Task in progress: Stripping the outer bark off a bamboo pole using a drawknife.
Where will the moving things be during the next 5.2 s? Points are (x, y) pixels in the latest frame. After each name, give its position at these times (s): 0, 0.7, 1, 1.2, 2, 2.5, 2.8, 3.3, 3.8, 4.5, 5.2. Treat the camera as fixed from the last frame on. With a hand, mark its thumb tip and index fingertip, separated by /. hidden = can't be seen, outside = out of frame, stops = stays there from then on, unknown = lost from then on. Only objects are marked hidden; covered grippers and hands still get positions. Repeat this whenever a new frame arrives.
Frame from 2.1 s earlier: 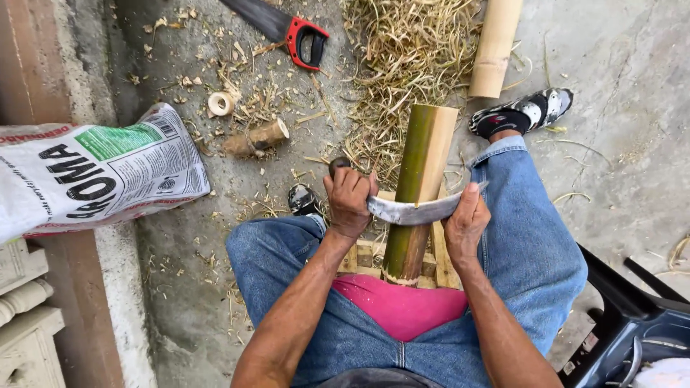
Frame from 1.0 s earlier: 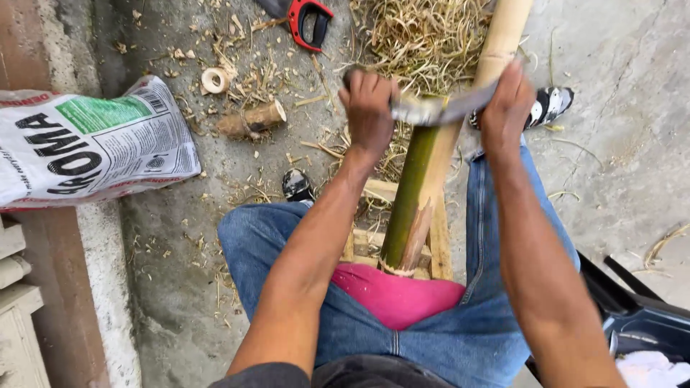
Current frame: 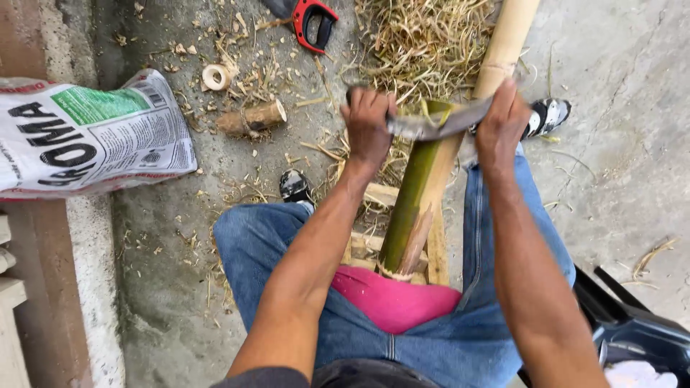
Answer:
curved drawknife blade with dark handle: (423, 129) (421, 173) (435, 110) (416, 189) (396, 132) (401, 103) (403, 161) (404, 220) (432, 92) (406, 215) (411, 181)
left hand: (394, 100)/(388, 113) (392, 144)/(384, 155) (401, 86)/(398, 84) (388, 161)/(379, 170) (402, 135)/(399, 155) (400, 133)/(399, 149) (373, 145)/(361, 165) (383, 178)/(370, 190) (414, 50)/(401, 66) (389, 170)/(377, 181) (393, 146)/(382, 156)
right hand: (511, 80)/(492, 112) (493, 136)/(480, 161) (525, 61)/(501, 90) (491, 156)/(477, 179) (399, 203)/(447, 185) (398, 222)/(403, 190) (438, 201)/(444, 189) (472, 203)/(454, 227) (526, 62)/(489, 85) (473, 202)/(452, 221) (485, 159)/(464, 180)

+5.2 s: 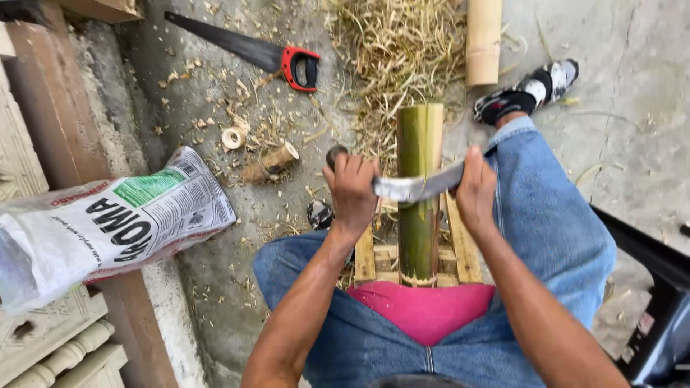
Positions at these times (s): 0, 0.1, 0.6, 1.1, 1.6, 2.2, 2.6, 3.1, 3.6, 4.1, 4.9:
curved drawknife blade with dark handle: (408, 190) (411, 216) (415, 150) (415, 187) (416, 129) (412, 213) (405, 131) (418, 226) (411, 135) (424, 214) (424, 164)
left hand: (380, 163)/(373, 175) (383, 186)/(374, 199) (386, 113)/(377, 126) (386, 158)/(380, 170) (387, 97)/(379, 112) (378, 190)/(373, 203) (374, 105)/(371, 118) (384, 202)/(378, 212) (381, 112)/(378, 125) (388, 191)/(383, 204) (392, 148)/(389, 161)
right hand: (476, 149)/(462, 174) (475, 183)/(463, 208) (489, 111)/(465, 138) (480, 152)/(461, 177) (491, 88)/(470, 115) (470, 173)/(466, 199) (476, 67)/(464, 102) (472, 183)/(474, 194) (480, 69)/(464, 100) (475, 168)/(477, 192) (481, 104)/(475, 136)

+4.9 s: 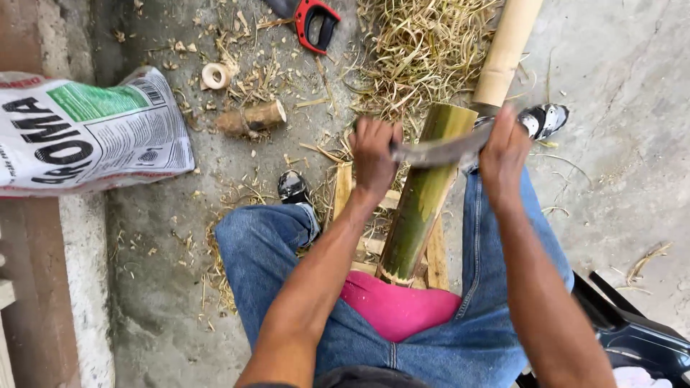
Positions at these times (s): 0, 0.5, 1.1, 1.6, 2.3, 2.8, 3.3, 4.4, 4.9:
curved drawknife blade with dark handle: (429, 154) (430, 144) (425, 194) (424, 63) (406, 132) (396, 237) (410, 190) (425, 134) (399, 222)
left hand: (402, 128)/(394, 141) (403, 116)/(395, 126) (398, 158)/(386, 171) (404, 78)/(399, 95) (403, 153)/(409, 162) (378, 201)/(364, 211) (392, 146)/(379, 155) (412, 90)/(398, 104) (390, 182)/(377, 190)
right hand: (508, 110)/(488, 141) (512, 99)/(492, 129) (499, 168)/(479, 192) (502, 99)/(496, 105) (409, 214)/(408, 188) (459, 218)/(436, 236) (482, 175)/(457, 199) (512, 116)/(484, 139) (463, 207)/(440, 225)

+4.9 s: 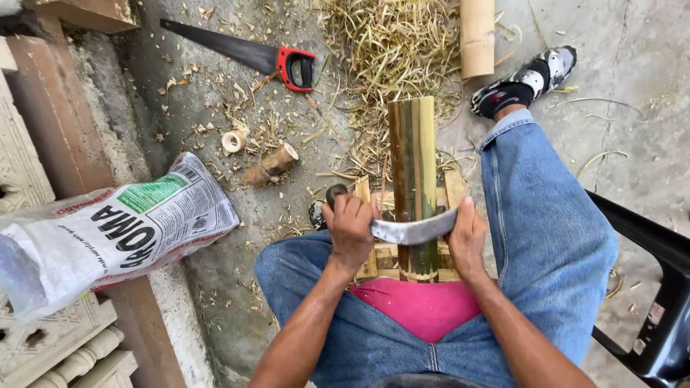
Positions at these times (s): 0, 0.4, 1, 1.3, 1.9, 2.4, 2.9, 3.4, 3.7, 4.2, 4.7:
curved drawknife blade with dark handle: (405, 233) (401, 143) (410, 224) (408, 142) (415, 217) (403, 125) (409, 215) (404, 142) (407, 225) (405, 133) (409, 180)
left hand: (378, 201)/(369, 213) (371, 108)/(366, 121) (384, 193)/(376, 204) (380, 106)/(373, 119) (390, 186)/(381, 196) (371, 100)/(367, 113) (376, 187)/(372, 200) (373, 128)/(371, 139) (371, 205)/(366, 216) (370, 118)/(370, 131) (373, 161)/(371, 172)
right hand: (468, 199)/(453, 222) (475, 100)/(459, 128) (472, 194)/(458, 220) (482, 101)/(464, 131) (477, 187)/(453, 209) (469, 68)/(455, 99) (471, 171)/(466, 196) (466, 76)/(456, 110) (459, 181)/(461, 206) (464, 61)/(454, 95) (463, 123)/(462, 155)

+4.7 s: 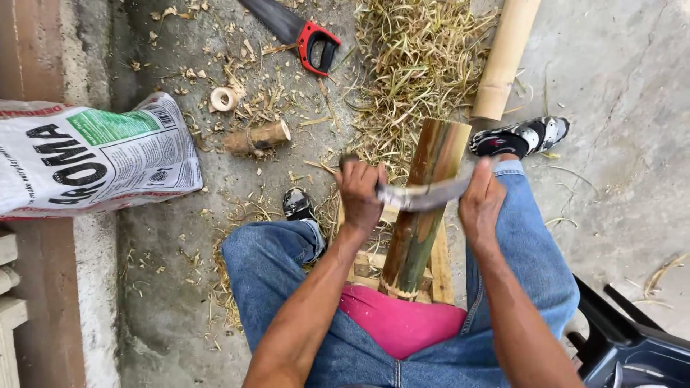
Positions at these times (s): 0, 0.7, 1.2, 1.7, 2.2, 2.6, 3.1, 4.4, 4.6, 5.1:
curved drawknife blade with dark handle: (415, 198) (406, 233) (431, 135) (423, 170) (392, 146) (396, 136) (395, 219) (396, 258) (402, 235) (416, 189)
left hand: (386, 169)/(379, 179) (378, 207)/(371, 218) (400, 112)/(393, 125) (394, 139)/(391, 151) (395, 153)/(390, 166) (409, 176)/(408, 189) (366, 196)/(352, 211) (383, 223)/(372, 232) (391, 198)/(381, 207) (404, 158)/(395, 167)
right hand: (485, 162)/(471, 190) (468, 198)/(461, 224) (508, 81)/(490, 113) (503, 139)/(480, 165) (443, 188)/(463, 183) (399, 233)/(430, 218) (453, 237)/(443, 228) (457, 238)/(440, 259) (467, 223)/(448, 243) (488, 168)/(465, 191)

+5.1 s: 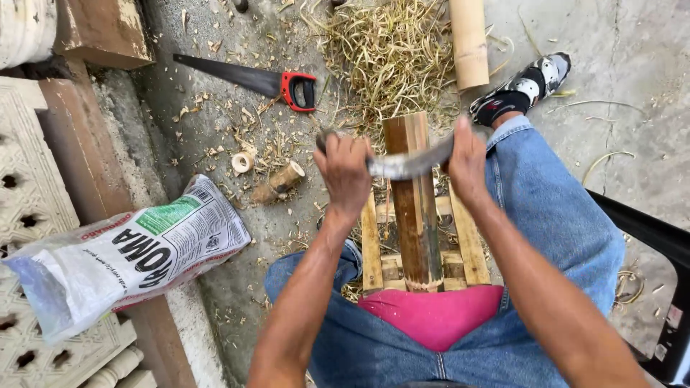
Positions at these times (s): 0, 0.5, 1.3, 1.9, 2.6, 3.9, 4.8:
curved drawknife blade with dark handle: (399, 167) (403, 182) (415, 208) (414, 199) (404, 87) (408, 201) (409, 209)
left hand: (372, 144)/(367, 155) (376, 150)/(370, 163) (390, 178)/(383, 188) (388, 168)/(382, 180) (376, 66)/(374, 76) (377, 183)/(374, 196) (374, 189)/(372, 205)
right hand: (463, 120)/(454, 150) (471, 145)/(451, 171) (475, 174)/(465, 205) (476, 163)/(460, 186) (471, 45)/(454, 72) (460, 152)/(461, 179) (459, 160)/(459, 181)

